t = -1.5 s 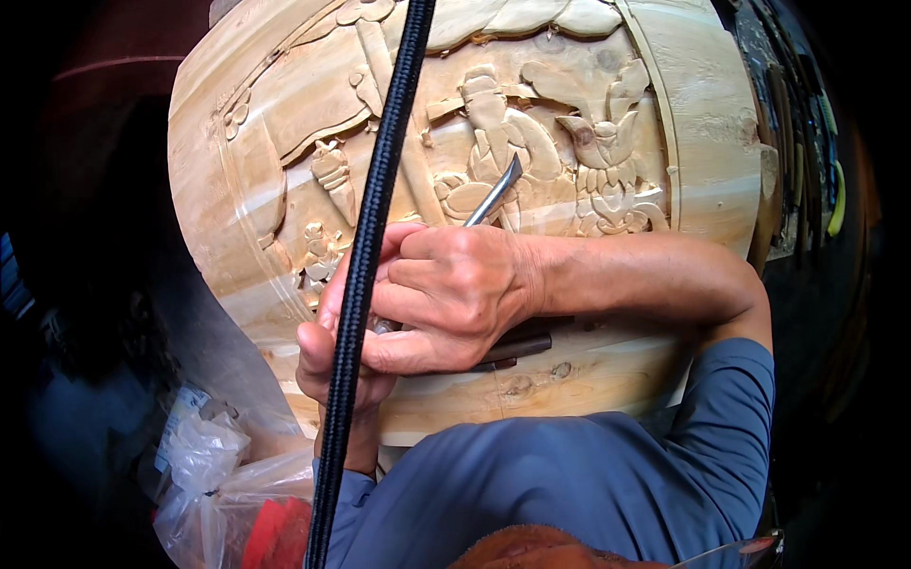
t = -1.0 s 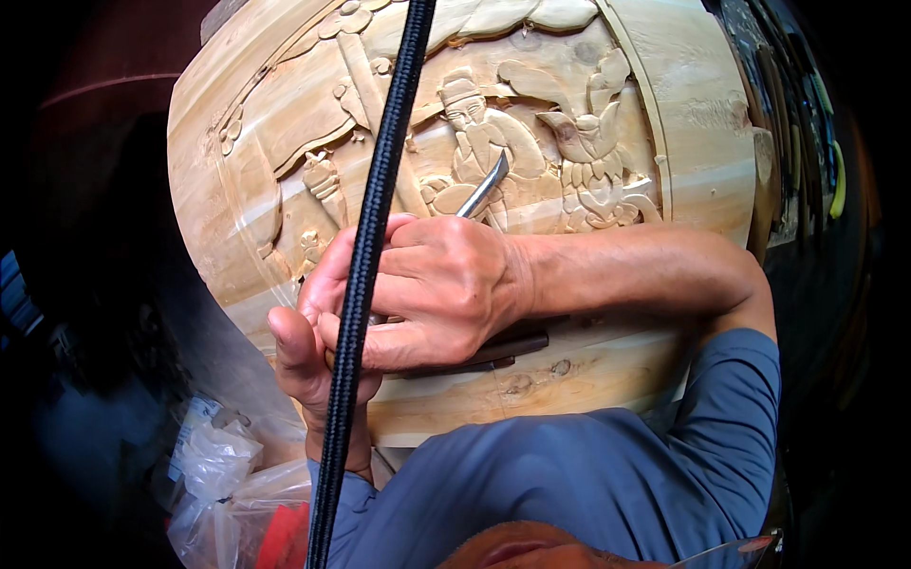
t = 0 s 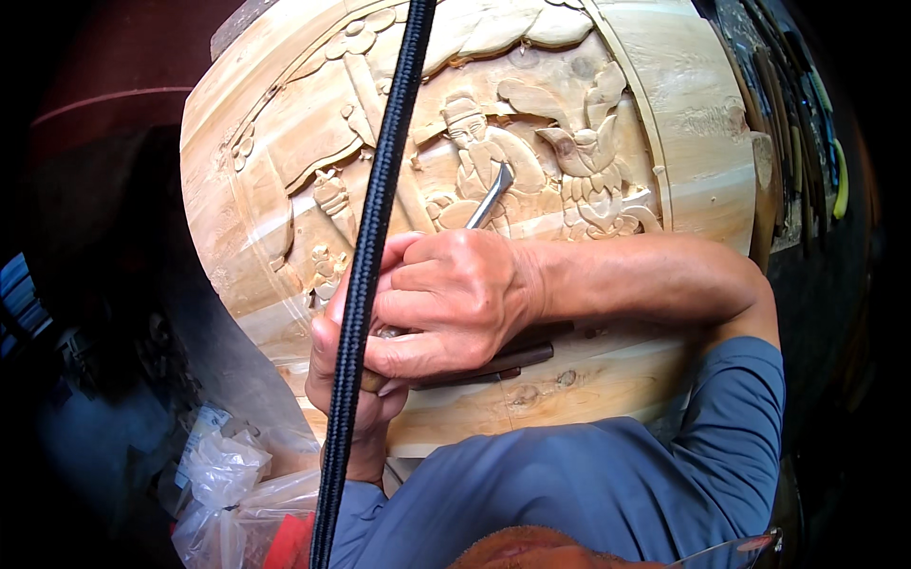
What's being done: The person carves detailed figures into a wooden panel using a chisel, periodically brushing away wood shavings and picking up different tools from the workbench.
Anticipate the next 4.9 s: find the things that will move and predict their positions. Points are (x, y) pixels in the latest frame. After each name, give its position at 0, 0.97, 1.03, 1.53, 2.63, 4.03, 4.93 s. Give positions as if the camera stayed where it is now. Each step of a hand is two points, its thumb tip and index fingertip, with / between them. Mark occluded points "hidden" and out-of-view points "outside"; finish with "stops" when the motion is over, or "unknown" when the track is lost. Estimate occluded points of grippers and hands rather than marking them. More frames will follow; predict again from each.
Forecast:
steel fishtail chisel with bulb-shaped wooden handle: (474, 222) (462, 256) (462, 252) (460, 256) (460, 251) (468, 229) (491, 310)
left hand: (293, 328)/(400, 247) (323, 390)/(412, 274) (315, 382)/(408, 268) (323, 388)/(410, 269) (331, 369)/(410, 267) (331, 297)/(412, 237) (364, 421)/(447, 305)
right hand: (382, 341)/(374, 330) (419, 356)/(409, 347) (417, 353)/(409, 343) (414, 358)/(403, 351) (405, 353)/(386, 347) (402, 331)/(390, 315) (449, 382)/(429, 376)

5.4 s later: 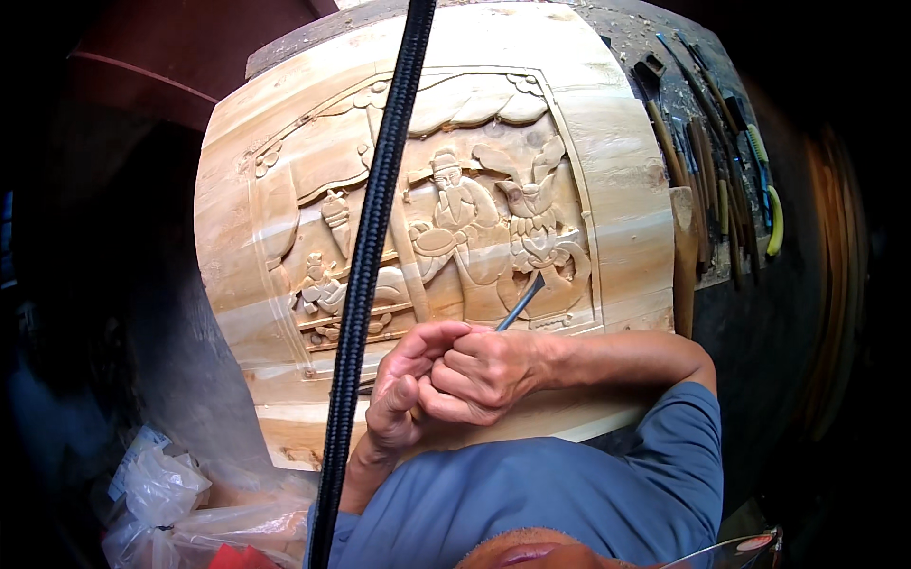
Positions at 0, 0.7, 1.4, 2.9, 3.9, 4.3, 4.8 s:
steel fishtail chisel with bulb-shaped wooden handle: (504, 324) (495, 322) (537, 372) (381, 247) (385, 241) stops
left hand: (401, 382)/(464, 323) (369, 403)/(449, 313) (464, 350)/(461, 324) (247, 289)/(304, 245) (241, 284)/(297, 237) (242, 280)/(305, 237) (242, 272)/(308, 231)
right hand: (449, 385)/(438, 374) (426, 381)/(405, 369) (489, 386)/(486, 362) (308, 287)/(280, 256) (304, 281)/(293, 254) (304, 279)/(299, 252) (305, 267)/(308, 250)

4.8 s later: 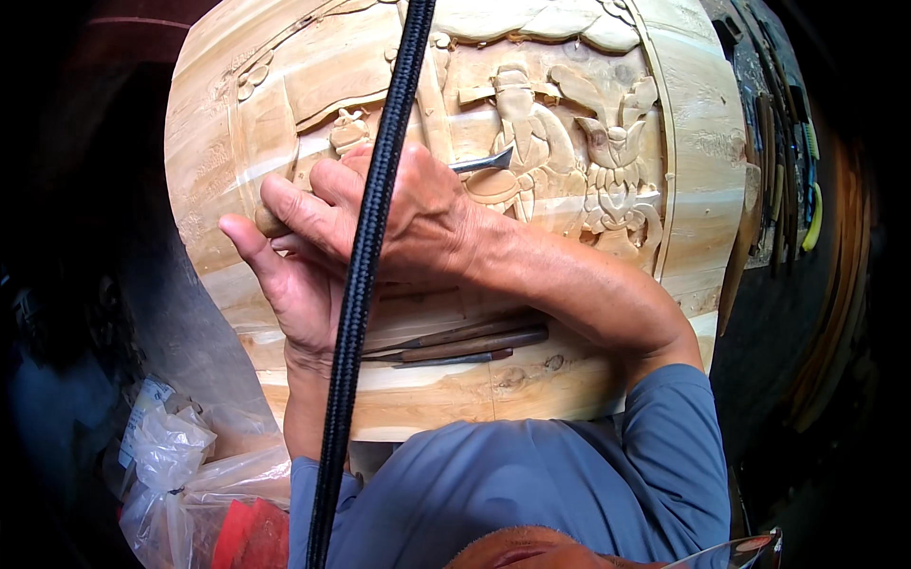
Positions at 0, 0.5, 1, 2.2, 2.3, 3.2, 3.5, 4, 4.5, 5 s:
steel fishtail chisel with bulb-shaped wooden handle: (420, 176) (420, 179) (422, 173) (422, 179) (422, 180) (434, 169) (436, 168) (436, 164) (443, 159) (418, 216)
left hand: (225, 228)/(309, 163) (221, 242)/(298, 173) (219, 217)/(308, 156) (217, 236)/(286, 169) (213, 235)/(287, 162) (265, 240)/(317, 163) (267, 255)/(313, 164) (263, 230)/(332, 156) (276, 217)/(347, 157) (226, 316)/(267, 233)
right hand: (308, 217)/(312, 193) (307, 235)/(288, 195) (303, 215)/(303, 183) (310, 234)/(283, 186) (310, 232)/(282, 184) (305, 204)/(291, 155) (298, 208)/(290, 160) (288, 211)/(276, 142) (307, 188)/(313, 147) (288, 290)/(274, 238)

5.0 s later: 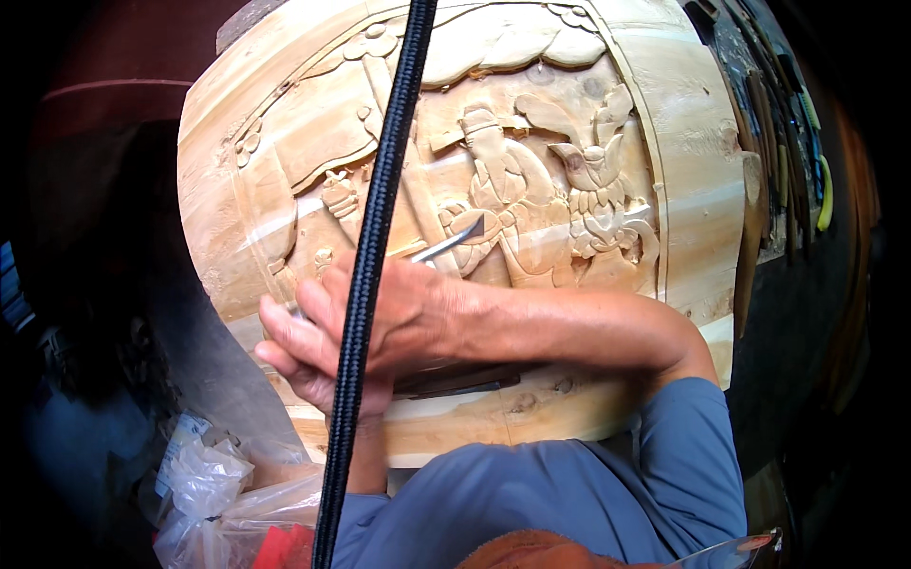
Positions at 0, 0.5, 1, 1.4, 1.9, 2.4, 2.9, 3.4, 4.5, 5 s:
steel fishtail chisel with bulb-shaped wooden handle: (413, 260) (413, 287) (641, 84) (585, 83) (570, 95) (563, 98) (670, 117) (749, 315) (765, 323) (632, 367)
left hand: (250, 361)/(280, 286) (255, 376)/(287, 294) (531, 373)/(502, 312) (559, 363)/(553, 340) (555, 358)/(552, 340) (555, 357)/(552, 338) (558, 364)/(549, 349) (559, 366)/(547, 354) (391, 356)/(376, 347) (392, 377)/(377, 369)
right hand: (302, 337)/(283, 293) (297, 369)/(289, 315) unknown

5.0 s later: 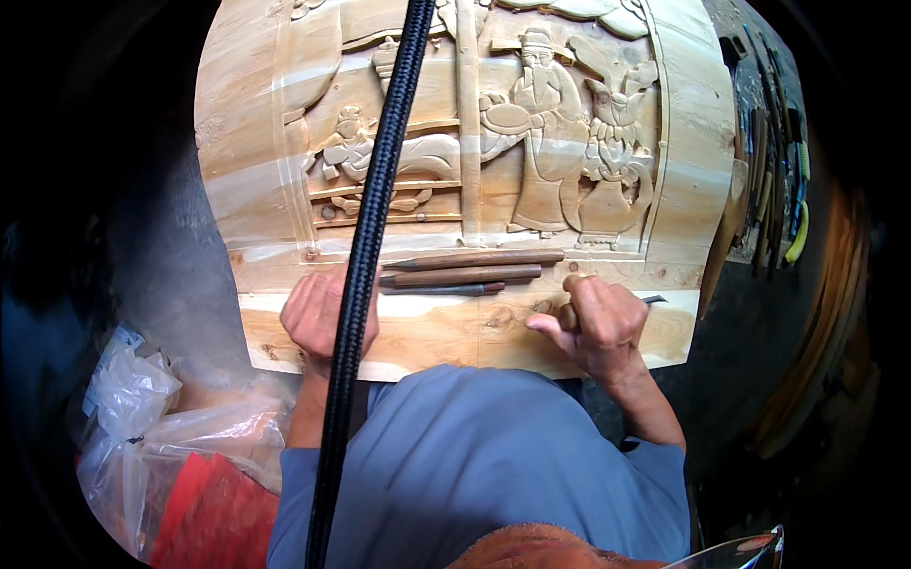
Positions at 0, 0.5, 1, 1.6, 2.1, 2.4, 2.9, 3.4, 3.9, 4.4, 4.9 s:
steel fishtail chisel with bulb-shaped wooden handle: (605, 310) (593, 301) (596, 302) (584, 298) stops
left hand: (372, 265)/(363, 247) (443, 295)/(440, 263) (433, 294)/(433, 269) (408, 250)/(417, 229) (426, 256)/(433, 235) (429, 252)/(436, 232) stops
right hand: (525, 319)/(572, 292) (525, 314)/(554, 289) (520, 321)/(545, 300) (726, 221)/(731, 217) (744, 220)/(755, 213) (732, 211)/(739, 208) (760, 216)/(766, 223) (750, 206)/(751, 214) (740, 195)/(741, 199) (721, 173)/(725, 182) (716, 159)/(723, 170)

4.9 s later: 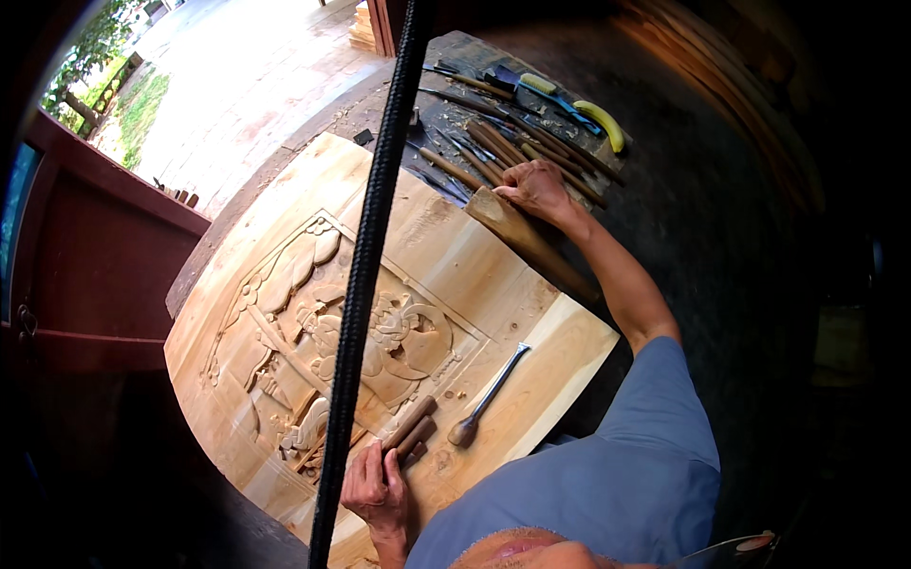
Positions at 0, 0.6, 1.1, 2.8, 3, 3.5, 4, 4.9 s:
steel fishtail chisel with bulb-shaped wooden handle: (488, 397) (488, 397) (488, 397) (521, 387) (491, 433) (399, 504) (393, 498) (380, 486)
narrow gouge with long brown wooden handle: (501, 114) (501, 114) (486, 105) (416, 90) (458, 114) (471, 197) (356, 381) (396, 462)
left hand: (388, 453)/(377, 442) (389, 452)/(378, 443) (398, 459)/(383, 450) (515, 400)/(511, 393) (488, 447)/(487, 440) (402, 511)/(391, 507) (405, 499)/(387, 495) (393, 460)/(381, 458)
right hand: (493, 194)/(508, 189) (499, 133)/(504, 133) (474, 105)/(481, 98) (461, 60)/(449, 45) (491, 78)/(483, 62) (526, 172)/(526, 145) (445, 343)/(433, 325) (411, 446)/(441, 437)

